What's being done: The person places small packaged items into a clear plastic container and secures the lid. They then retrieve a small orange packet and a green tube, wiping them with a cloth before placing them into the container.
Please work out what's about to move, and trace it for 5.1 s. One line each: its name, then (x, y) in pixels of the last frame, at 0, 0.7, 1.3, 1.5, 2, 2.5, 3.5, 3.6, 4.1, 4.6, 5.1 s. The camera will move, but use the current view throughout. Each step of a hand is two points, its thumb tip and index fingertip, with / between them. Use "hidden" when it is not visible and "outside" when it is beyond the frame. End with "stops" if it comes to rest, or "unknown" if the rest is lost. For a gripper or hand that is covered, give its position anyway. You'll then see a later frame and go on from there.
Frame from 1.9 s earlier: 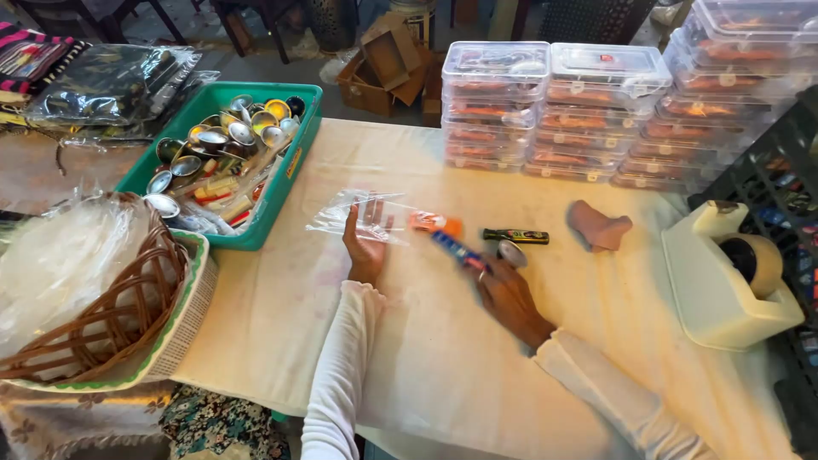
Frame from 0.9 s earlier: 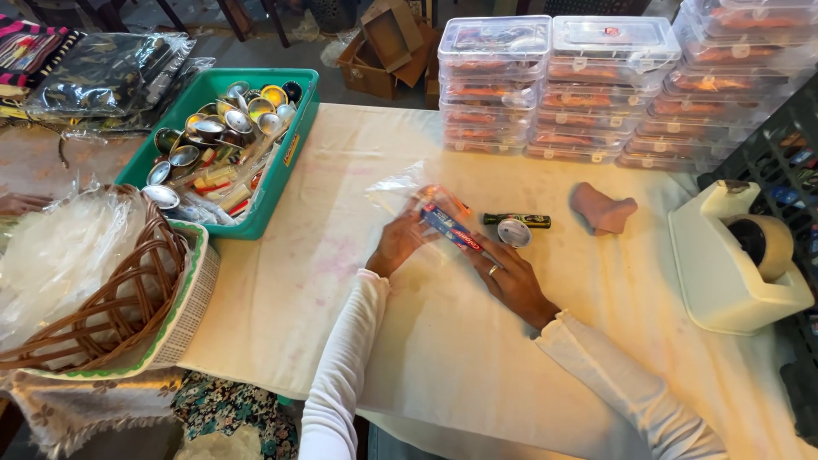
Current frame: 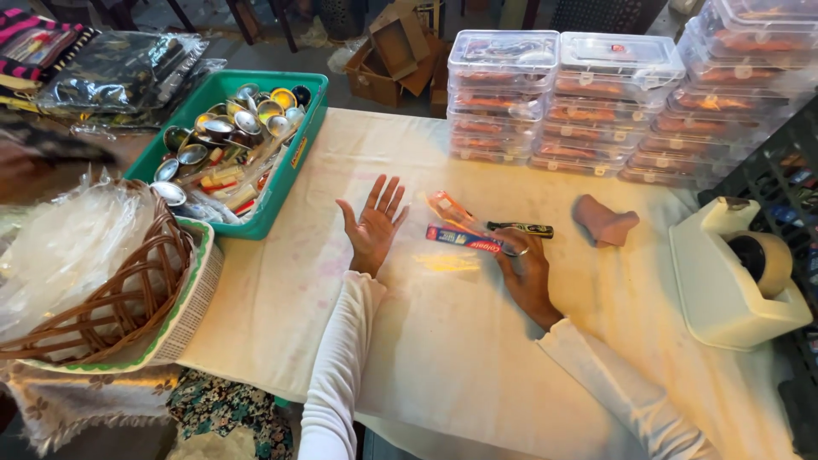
small clear plastic bag: (458, 245) (466, 254) (472, 256) (435, 213) (412, 194) (439, 202) (476, 236) (479, 235) (473, 237) (441, 201) (438, 189)
Colgate toothpaste box: (463, 239) (466, 240) (470, 236) (428, 199) (399, 181) (422, 190) (461, 218) (467, 217) (464, 212) (430, 183) (421, 173)
small dark green bottle: (520, 229) (520, 229) (520, 229) (520, 229) (520, 229) (516, 241) (501, 238) (498, 236) (479, 231) (434, 199) (421, 188)
left hand: (338, 200)/(390, 175) (439, 239)/(445, 229) (449, 233)/(457, 236) (413, 209)/(424, 211) (377, 196)/(396, 191) (400, 198)/(416, 199) (437, 215)/(446, 216) (444, 218)/(452, 218) (446, 222)/(449, 221) (427, 209)/(423, 198) (419, 199)/(416, 192)
right hand: (496, 251)/(496, 234) (490, 257)/(505, 242) (506, 249)/(515, 244) (500, 250)/(523, 218) (506, 248)/(507, 220) (506, 245)/(516, 234) (526, 233)/(537, 222) (527, 233)/(540, 226) (512, 239)/(513, 234) (520, 232)/(521, 222) (463, 247)/(464, 210)

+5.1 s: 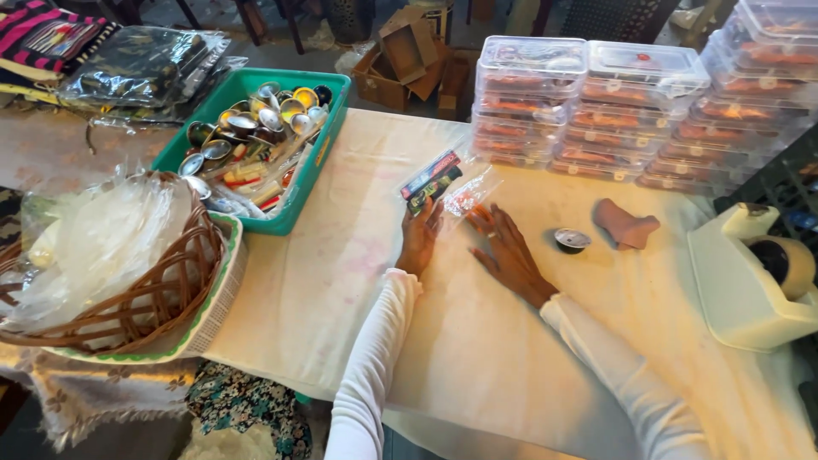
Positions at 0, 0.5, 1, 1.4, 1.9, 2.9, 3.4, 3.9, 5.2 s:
small clear plastic bag: (446, 190) (454, 192) (474, 210) (474, 213) (477, 223) (494, 233) (490, 240) (486, 238) (479, 233)
Colgate toothpaste box: (429, 174) (435, 176) (465, 193) (467, 196) (472, 202) (493, 215) (494, 221) (492, 223) (481, 214)
small dark green bottle: (433, 189) (439, 189) (463, 208) (464, 211) (466, 216) (486, 229) (490, 232) (484, 231) (476, 223)
orange soap packet: (474, 210) (516, 243) (563, 225) (551, 230) (538, 250) (516, 246) (498, 250) (486, 246) (476, 239)
left hand: (427, 200)/(425, 193) (431, 200)/(429, 192) (452, 214)/(452, 205) (454, 214)/(453, 206) (456, 217)/(456, 209) (474, 244)/(474, 215) (454, 218)/(431, 188) (454, 225)/(449, 203) (448, 219)/(446, 195)
right hand: (473, 248)/(474, 212) (521, 258)/(521, 244) (549, 247)/(559, 226) (545, 246)/(548, 229) (539, 252)/(537, 239) (520, 256)/(527, 248) (516, 262)/(513, 254) (520, 263)/(514, 250) (507, 267)/(499, 250)

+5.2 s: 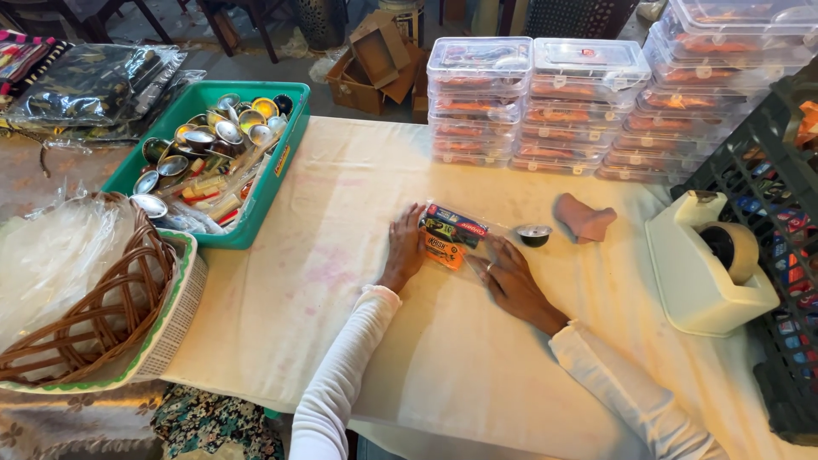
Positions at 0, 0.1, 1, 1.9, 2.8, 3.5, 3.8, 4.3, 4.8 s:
small clear plastic bag: (455, 240) (459, 241) (496, 257) (488, 245) (484, 249) (484, 253) (485, 253) (484, 254) (411, 220)
Colgate toothpaste box: (456, 221) (459, 222) (489, 249) (508, 244) (505, 250) (505, 254) (506, 256) (505, 259) (434, 228)
small dark green bottle: (450, 231) (452, 232) hidden (489, 244) (486, 249) (486, 253) (488, 255) (487, 256) (419, 219)
orange soap packet: (442, 250) (446, 252) hidden (466, 251) (463, 251) (462, 254) (464, 255) (463, 257) (402, 215)
left hand: (424, 227)/(421, 203) (436, 231)/(429, 204) (470, 264)/(487, 254) (447, 233)/(454, 229) (442, 230)/(446, 225) (442, 233)/(446, 233) (439, 233)/(448, 234) (450, 237)/(439, 236) (383, 205)/(388, 209)
right hand: (483, 274)/(474, 257) (495, 266)/(489, 254) (488, 269)/(509, 220) (532, 235)/(535, 220) (529, 236)/(525, 227) (529, 244)/(525, 245) (531, 236)/(526, 246) (510, 253)/(530, 236) (533, 249)/(547, 237)

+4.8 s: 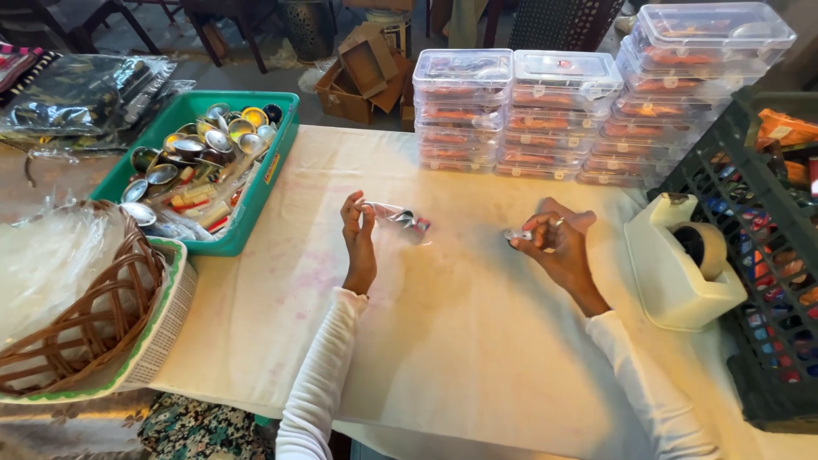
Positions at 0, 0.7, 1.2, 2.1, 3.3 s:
small clear plastic bag: (396, 220) (448, 236) (451, 248) (451, 248) (470, 236)
Colgate toothpaste box: (419, 227) (469, 239) (473, 257) (471, 256) (487, 238)
small dark green bottle: (404, 218) (449, 233) (457, 251) (455, 250) (472, 234)
orange soap packet: (387, 216) (431, 234) (434, 248) (433, 246) (452, 232)
left hand: (368, 207)/(373, 211) (411, 228)/(414, 236) (412, 227)/(414, 231) (421, 233)/(408, 224) (433, 255)/(442, 252)
right hand: (515, 244)/(528, 232) (488, 252)/(491, 243) (499, 259)/(486, 253) (483, 257)/(498, 236) (508, 277)/(501, 258)

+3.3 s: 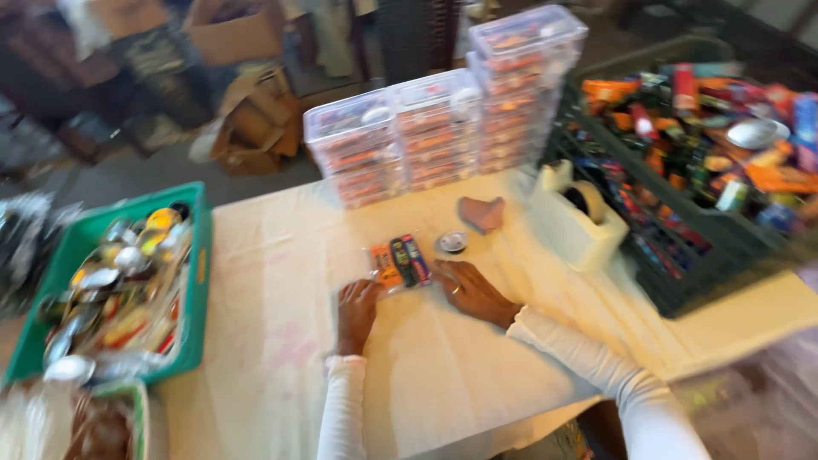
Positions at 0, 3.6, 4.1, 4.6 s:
small clear plastic bag: (400, 264) (368, 275) stops
Colgate toothpaste box: (417, 258) (369, 271) stops
small dark green bottle: (401, 262) (377, 271) stops
orange soap packet: (383, 267) (357, 277) stops
left hand: (374, 294)/(381, 289) (355, 297)/(325, 282) (341, 285)/(344, 286) (372, 312)/(333, 266)
right hand: (445, 290)/(433, 275) (518, 234)/(509, 216) (421, 288)/(405, 273) (406, 294)/(397, 277)

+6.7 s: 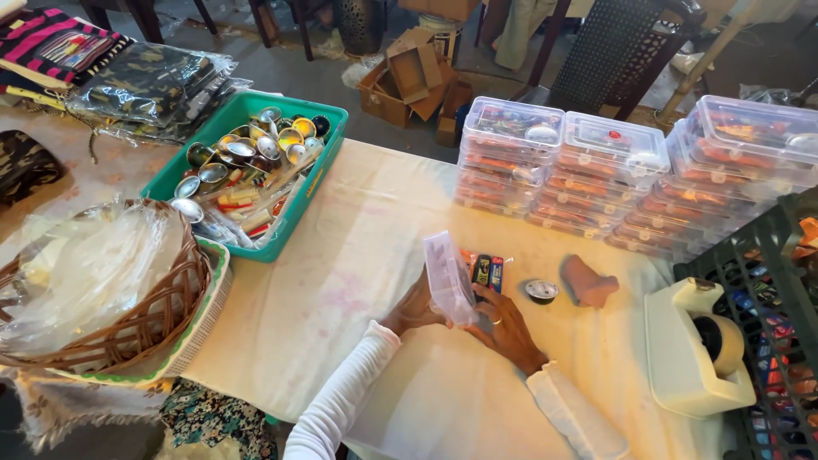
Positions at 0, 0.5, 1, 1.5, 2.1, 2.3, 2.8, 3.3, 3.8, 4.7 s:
small clear plastic bag: (484, 272) (484, 272) (484, 272) (474, 286) (509, 306) (509, 306) (507, 308) (559, 292) (454, 278) (448, 283)
Colgate toothpaste box: (496, 275) (496, 275) (496, 275) (492, 290) (519, 288) (519, 288) (517, 289) (567, 268) (454, 257) (450, 265)
small dark green bottle: (482, 271) (482, 271) (482, 271) (477, 285) (511, 300) (511, 300) (508, 303) (557, 283) (453, 271) (452, 280)
orange soap packet: (467, 263) (467, 263) (467, 263) (458, 280) (502, 317) (502, 317) (497, 320) (546, 305) (452, 292) (446, 298)
clear plastic container with hinged lid: (449, 279) (445, 267) (437, 255) (418, 248) (398, 253) (410, 259) (412, 263) (451, 279) (457, 288) (447, 291)
left hand: (423, 277)/(426, 255) (415, 281)/(446, 254) (397, 258)/(438, 251) (398, 255)/(360, 237) (396, 278)/(408, 256) (433, 289)/(448, 285) (384, 253)/(370, 239) (414, 270)/(399, 248) (417, 273)/(414, 250) (423, 272)/(418, 253)
right hand: (464, 328)/(480, 305) (513, 287)/(510, 278) (507, 287)/(503, 280) (481, 311)/(503, 291) (555, 339)/(545, 330) (562, 323)/(569, 324) (530, 332)/(533, 328) (595, 316)/(604, 310) (487, 280)/(494, 270) (467, 289)/(474, 260)

